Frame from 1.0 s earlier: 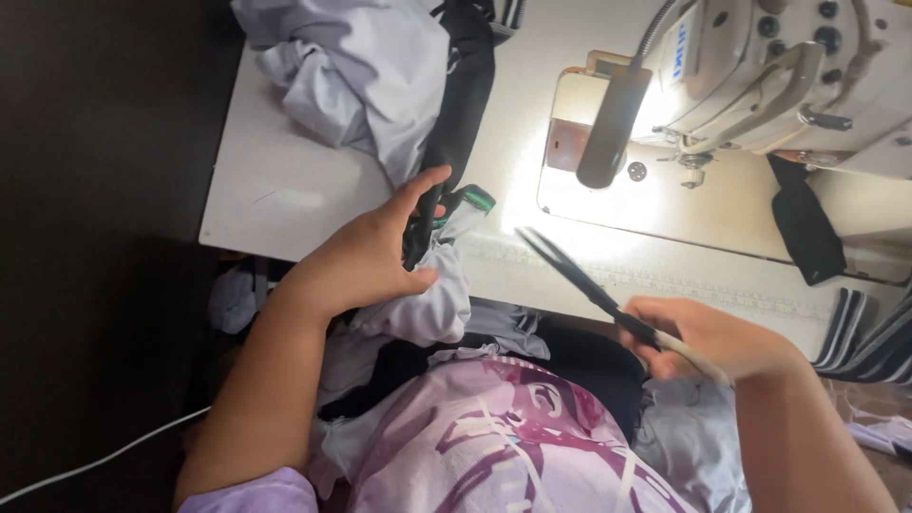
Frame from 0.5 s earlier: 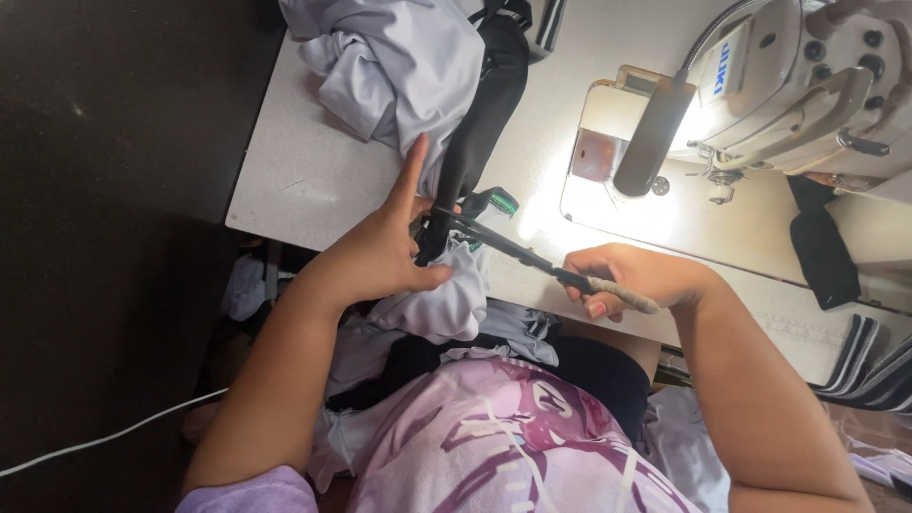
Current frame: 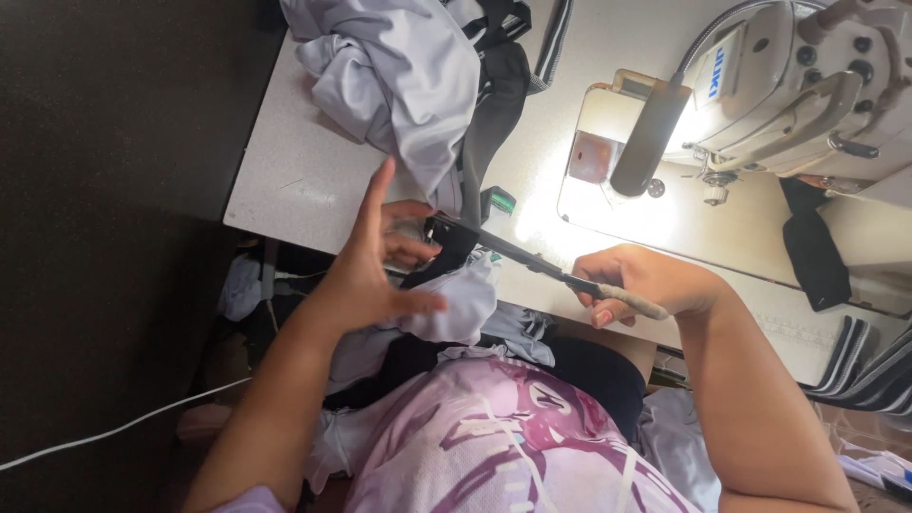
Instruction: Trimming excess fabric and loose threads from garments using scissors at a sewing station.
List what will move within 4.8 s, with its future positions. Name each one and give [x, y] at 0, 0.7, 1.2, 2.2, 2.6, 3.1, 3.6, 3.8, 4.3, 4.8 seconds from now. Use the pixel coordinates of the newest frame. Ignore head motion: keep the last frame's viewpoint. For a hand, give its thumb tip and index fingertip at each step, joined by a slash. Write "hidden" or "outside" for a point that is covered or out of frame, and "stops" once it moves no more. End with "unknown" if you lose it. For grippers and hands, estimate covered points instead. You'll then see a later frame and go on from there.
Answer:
large black scissors with wrapped handle: [549, 269] [604, 358] [705, 379] [620, 370] [566, 315] [540, 329] [544, 312] [555, 307] [520, 330] [523, 299]
white garment with black collar and green label: [449, 302] [276, 430] [192, 434] [424, 340] stops
white and black garment with striped trim: [406, 86] [406, 86] [406, 86] [369, 53] [388, 101] [386, 106] [390, 106] [392, 107] [387, 101] [383, 96]
left hand: [449, 318]/[390, 172] [249, 463]/[216, 432] [230, 477]/[190, 411] [481, 70]/[482, 74] [461, 180]/[459, 153] [472, 214]/[494, 142] [514, 257]/[532, 155] [506, 253]/[521, 142] [476, 193]/[500, 166] [442, 180]/[430, 119]
right hand: [584, 328]/[592, 311] [648, 434]/[615, 401] [733, 471]/[685, 433] [646, 438]/[625, 411] [603, 380]/[570, 359] [586, 391]/[551, 375] [591, 371]/[550, 359] [592, 357]/[551, 347] [540, 381]/[528, 361] [545, 363]/[522, 344]

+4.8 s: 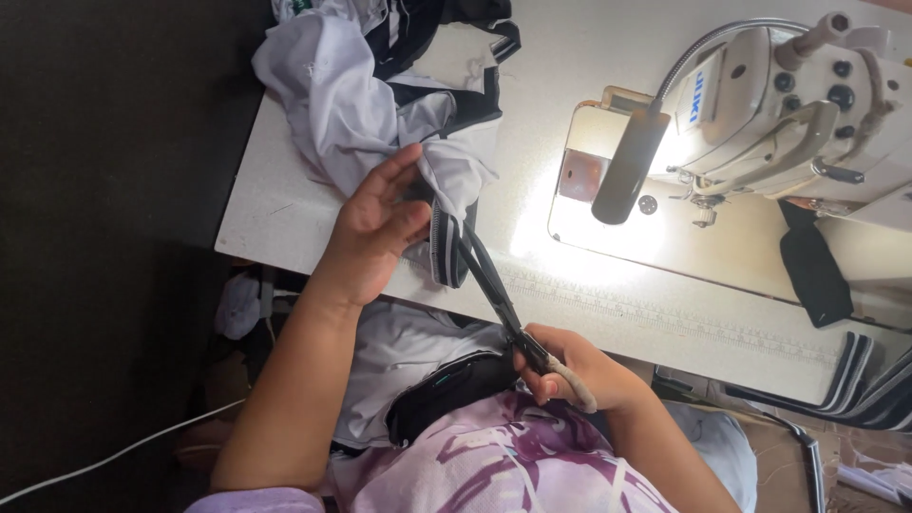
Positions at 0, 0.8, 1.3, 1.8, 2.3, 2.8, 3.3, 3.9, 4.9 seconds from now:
large black scissors with wrapped handle: [513, 326] [504, 324] [513, 310] [515, 311] [517, 315] [522, 317] [607, 312] [612, 337] [541, 351]
white and black garment with striped trim: [370, 125] [361, 132] [359, 134] [362, 136] [367, 135] [368, 140] [385, 158] [377, 148] [377, 153]
left hand: [427, 212]/[415, 149] [446, 274]/[432, 162] [445, 264]/[423, 157] [458, 271]/[439, 156] [462, 270]/[444, 157] [485, 285]/[464, 168] [541, 409]/[548, 371] [531, 101]/[485, 103] [461, 196]/[462, 207]
right hand: [536, 393]/[514, 370] [549, 393]/[518, 372] [526, 386]/[519, 356] [528, 385]/[525, 358] [531, 384]/[530, 363] [542, 380]/[528, 367] [600, 374]/[600, 367] [621, 400]/[607, 385] [577, 415]/[548, 394]

